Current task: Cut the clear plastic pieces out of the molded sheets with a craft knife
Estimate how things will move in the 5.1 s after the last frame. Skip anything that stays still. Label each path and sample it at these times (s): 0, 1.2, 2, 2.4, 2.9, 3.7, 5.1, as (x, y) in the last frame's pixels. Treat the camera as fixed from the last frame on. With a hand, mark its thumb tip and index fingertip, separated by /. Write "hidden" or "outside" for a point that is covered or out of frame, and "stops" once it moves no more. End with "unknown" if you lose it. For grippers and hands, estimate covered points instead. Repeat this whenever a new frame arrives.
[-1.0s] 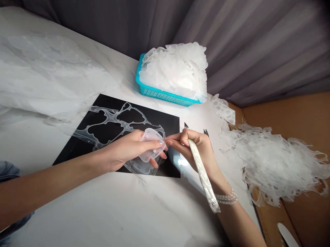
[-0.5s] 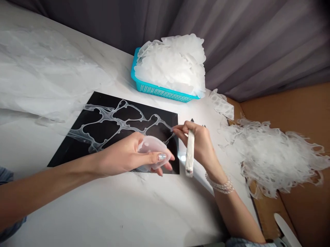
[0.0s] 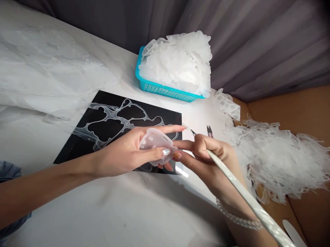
craft knife with white wrapped handle: (242, 190) (206, 186) (260, 175) (252, 173) (261, 157) (240, 53) (202, 150)
clear plastic cut-out piece: (156, 145) (168, 126) (180, 140) (179, 145) (202, 118) hidden hidden
left hand: (175, 150)/(185, 130) (166, 119)/(174, 136) (165, 135)/(171, 138) (165, 137)/(173, 139) (151, 114)/(158, 116) (147, 111)/(155, 107) (147, 63)/(141, 72)
right hand: (175, 152)/(209, 161) (178, 148)/(200, 167) (200, 131)/(228, 150) (197, 133)/(222, 150) (220, 111)/(241, 129) (222, 45)/(231, 57) (168, 136)/(184, 140)

